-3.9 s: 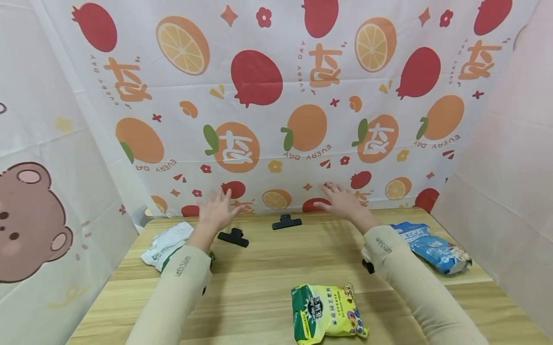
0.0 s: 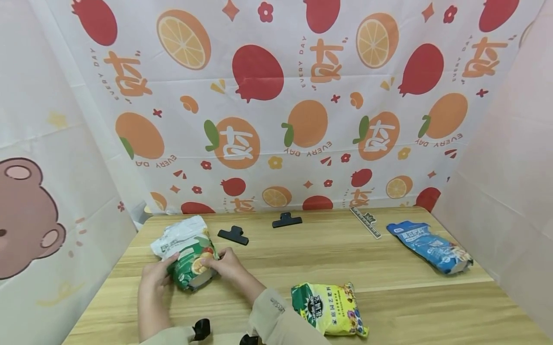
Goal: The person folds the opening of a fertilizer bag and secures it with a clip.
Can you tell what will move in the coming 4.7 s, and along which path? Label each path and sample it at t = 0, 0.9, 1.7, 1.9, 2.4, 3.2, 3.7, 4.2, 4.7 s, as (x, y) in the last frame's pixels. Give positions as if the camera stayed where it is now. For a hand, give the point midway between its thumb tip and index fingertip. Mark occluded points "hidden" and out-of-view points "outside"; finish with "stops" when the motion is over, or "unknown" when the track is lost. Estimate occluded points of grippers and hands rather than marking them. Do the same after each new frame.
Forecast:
green and white fertilizer bag: (188, 254) (194, 249) (199, 248) (200, 247) (203, 243) (206, 246) (204, 251) (202, 257) (203, 256)
left hand: (156, 258) (161, 251) (167, 248) (167, 248) (171, 245) (172, 246) (170, 247) (172, 251) (173, 252)
right hand: (194, 259) (195, 258) (196, 256) (199, 255) (203, 251) (208, 249) (201, 253) (201, 262) (201, 262)

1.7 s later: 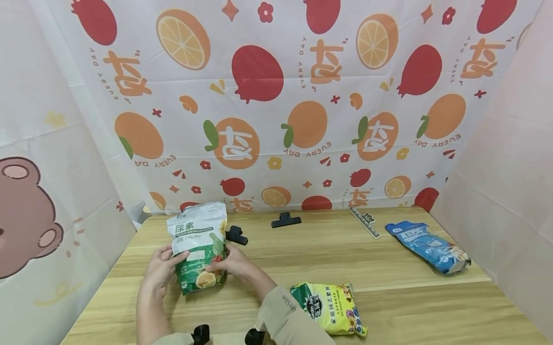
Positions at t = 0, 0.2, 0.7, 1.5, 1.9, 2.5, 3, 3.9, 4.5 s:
green and white fertilizer bag: (199, 248) (200, 247) (203, 243) (206, 246) (203, 251) (202, 257) stops
left hand: (166, 248) (166, 248) (170, 246) (171, 246) (170, 247) (171, 251) (172, 252) (163, 244) (160, 239)
right hand: (196, 256) (198, 255) (202, 251) (207, 249) (201, 253) (201, 262) (200, 263) (206, 239) (208, 239)

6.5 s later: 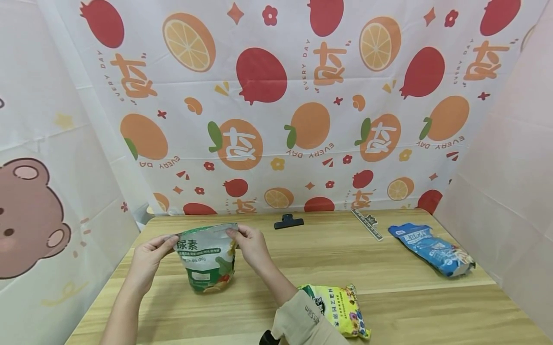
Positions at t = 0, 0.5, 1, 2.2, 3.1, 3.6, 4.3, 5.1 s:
right hand: (210, 230) (210, 229) (210, 228) (211, 229) (209, 231) (203, 236) (203, 239) (204, 243)

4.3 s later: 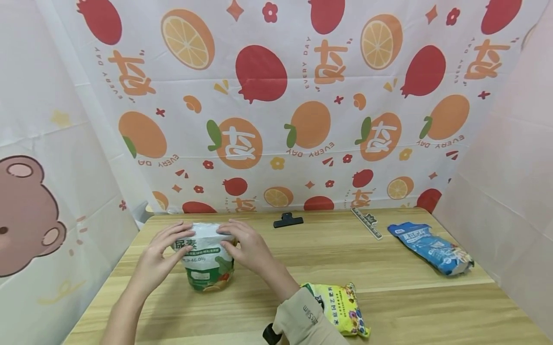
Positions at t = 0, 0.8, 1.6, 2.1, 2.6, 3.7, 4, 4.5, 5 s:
left hand: (176, 244) (174, 244) (178, 245) (186, 243) (187, 245) (192, 244) (191, 244) (189, 244) (178, 245)

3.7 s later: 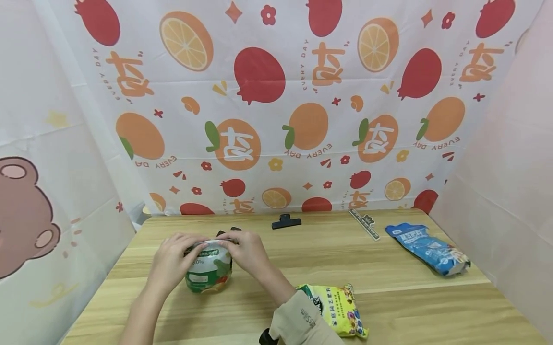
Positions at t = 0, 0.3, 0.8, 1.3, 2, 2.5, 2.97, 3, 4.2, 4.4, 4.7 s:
left hand: (190, 245) (189, 245) (187, 245) (175, 246) (174, 245) (169, 248) stops
right hand: (201, 243) (201, 241) (200, 243) (194, 243) (196, 246) (202, 249) (203, 249) (203, 249) (211, 208) (214, 209) (222, 232)

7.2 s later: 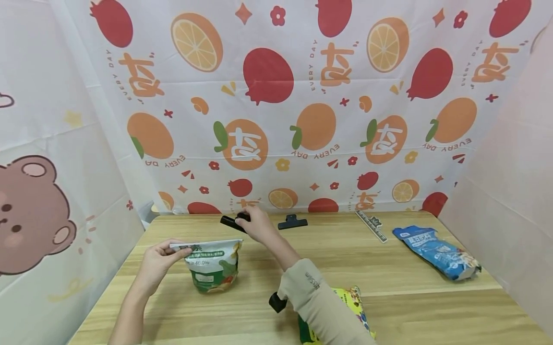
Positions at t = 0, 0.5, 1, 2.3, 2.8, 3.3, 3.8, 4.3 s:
black bag clip: (237, 222) (220, 214) (205, 232) (202, 243) (202, 243) (203, 244) (204, 243) (208, 242)
right hand: (221, 218) (206, 214) (190, 231) (185, 241) (185, 241) (185, 242) (185, 242) (206, 242)

